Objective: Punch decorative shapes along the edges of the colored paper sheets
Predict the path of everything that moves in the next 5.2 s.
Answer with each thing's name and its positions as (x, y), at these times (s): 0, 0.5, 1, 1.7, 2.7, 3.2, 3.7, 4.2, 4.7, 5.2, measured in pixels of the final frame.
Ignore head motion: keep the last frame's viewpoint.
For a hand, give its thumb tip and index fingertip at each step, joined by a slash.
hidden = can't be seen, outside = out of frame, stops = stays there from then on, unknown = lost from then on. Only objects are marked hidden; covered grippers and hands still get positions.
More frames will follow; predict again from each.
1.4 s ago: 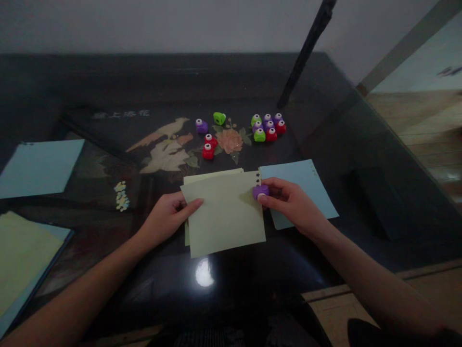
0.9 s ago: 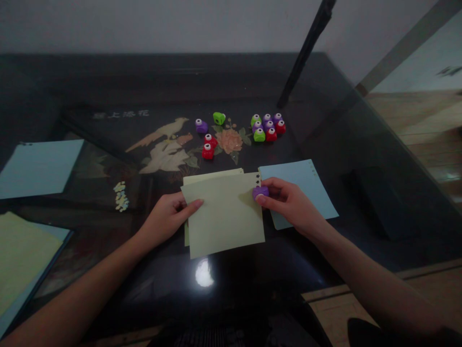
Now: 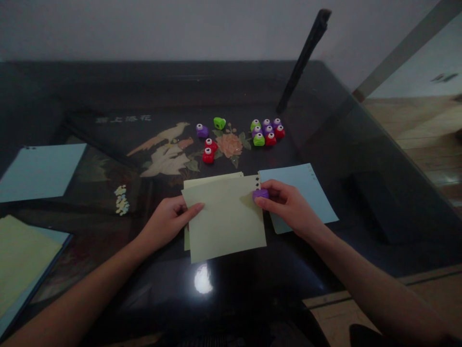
purple craft punch: (261, 196) (261, 194) (264, 192) (264, 191) (264, 190) (271, 184) (272, 184) (282, 184) (296, 145) (286, 135)
light green paper sheet: (226, 217) (226, 215) (232, 215) (232, 214) (227, 210) (225, 206) (218, 197) (216, 193) (218, 200) (219, 203)
left hand: (202, 207)/(197, 217) (205, 209)/(206, 210) (204, 210)/(197, 220) (204, 209)/(202, 217) (202, 203)/(200, 211) (198, 200)/(196, 208) (192, 191)/(193, 194) (191, 192)/(195, 192) (193, 191)/(199, 191) (194, 191)/(200, 192)
right hand: (253, 202)/(256, 195) (254, 200)/(256, 194) (256, 196)/(258, 194) (257, 195)/(258, 192) (258, 194)/(256, 186) (267, 185)/(264, 178) (273, 177)/(262, 179) (287, 165)/(268, 183) (295, 139)/(291, 141) (281, 135)/(284, 136)

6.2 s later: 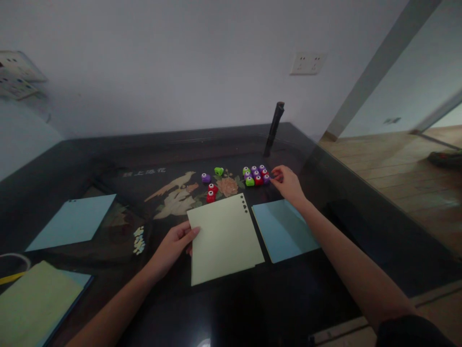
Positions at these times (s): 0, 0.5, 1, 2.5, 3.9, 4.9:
light green paper sheet: (224, 238) (225, 239) (231, 239) (288, 222) (287, 222) (284, 227)
left hand: (203, 228)/(204, 232) (207, 232)/(207, 236) (201, 226)/(199, 229) (257, 211)/(259, 199) (259, 230)/(255, 222) (192, 217)/(193, 217)
right hand: (272, 180)/(271, 175) (250, 223)/(249, 215) (254, 226)/(253, 217) (301, 214)/(304, 213) (301, 209)/(301, 207) (290, 206)/(289, 205)

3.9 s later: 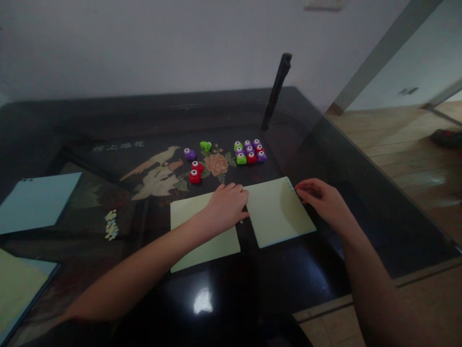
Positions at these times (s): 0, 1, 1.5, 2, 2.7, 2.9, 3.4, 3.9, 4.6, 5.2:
light green paper sheet: (206, 233) (206, 233) (206, 233) (202, 229) (197, 229) (196, 228) (194, 229) (189, 233) stops
red craft punch: (195, 177) (195, 177) (195, 177) (195, 177) (195, 177) (195, 177) (195, 177) (195, 177) (198, 172) (241, 186)
left hand: (248, 214)/(244, 206) (169, 202)/(172, 201) (182, 224)/(175, 195) (182, 226)/(180, 201) (173, 210)/(170, 191) (175, 213)/(180, 203) (176, 213)/(181, 216) (172, 220)/(181, 216) (175, 220)/(182, 216) (174, 217)/(181, 212)
right hand: (297, 192)/(297, 189) (285, 190)/(284, 188) (225, 211)/(221, 184) (227, 204)/(223, 193) (222, 194)/(226, 191) (223, 191)/(226, 189) (226, 177)/(224, 187) (212, 173)/(215, 181) (191, 178)/(203, 173) (234, 195)/(237, 184)

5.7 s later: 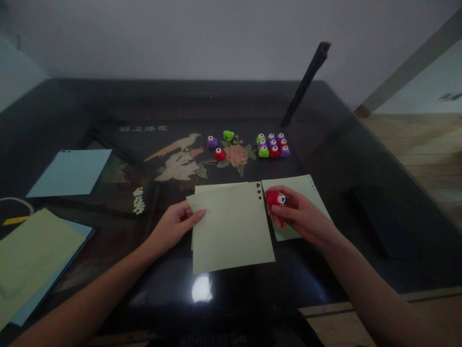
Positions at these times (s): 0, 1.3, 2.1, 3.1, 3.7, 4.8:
red craft punch: (275, 198) (270, 204) (264, 208) stops
right hand: (269, 208)/(268, 195) (268, 206)/(262, 205) (261, 213)/(257, 205) (259, 211)/(258, 208) stops

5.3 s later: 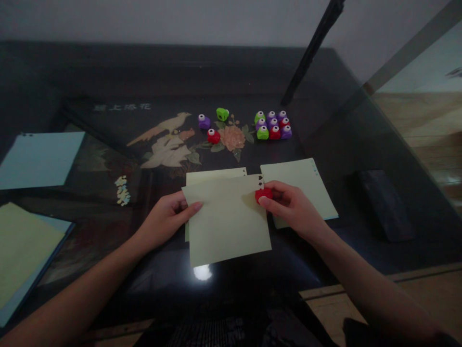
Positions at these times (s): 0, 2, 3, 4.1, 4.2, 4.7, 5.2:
light green paper sheet: (228, 217) (225, 216) (230, 213) (221, 205) (219, 204) (216, 208) (222, 211)
red craft punch: (263, 196) (265, 196) (270, 197) (276, 186) (276, 185) (275, 188) (277, 181)
left hand: (203, 205)/(202, 209) (205, 206)/(200, 207) (206, 207)/(201, 211) (197, 198)/(183, 207) (194, 195)/(181, 203) (193, 194)/(186, 199) (199, 198)/(202, 194)
right hand: (257, 200)/(258, 197) (256, 201)/(257, 196) (261, 202)/(261, 197) (272, 186)/(266, 182) (272, 185)/(267, 181) (270, 187)/(266, 182) (272, 191)/(269, 175)

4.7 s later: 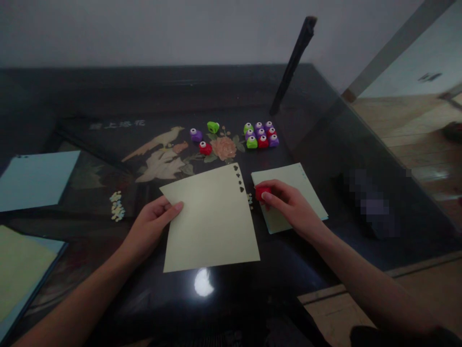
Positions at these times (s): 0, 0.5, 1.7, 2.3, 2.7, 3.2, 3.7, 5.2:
light green paper sheet: (209, 217) (215, 220) (218, 223) (219, 222) (219, 219) (223, 218) (253, 201) (290, 196)
red craft punch: (263, 194) (265, 187) (255, 151) stops
left hand: (186, 205)/(180, 210) (192, 208)/(195, 204) (193, 211)/(201, 204) (194, 210)/(201, 204) (193, 208)/(199, 204) (191, 207)/(194, 204) (217, 188)/(218, 169) (259, 191)/(256, 187)
right hand: (260, 194)/(256, 189) (261, 197)/(258, 182) (253, 154)/(255, 149) (256, 154)/(258, 146) (256, 193)/(254, 194) (254, 209)/(257, 205) (286, 192)/(283, 184) (312, 188)/(315, 187)

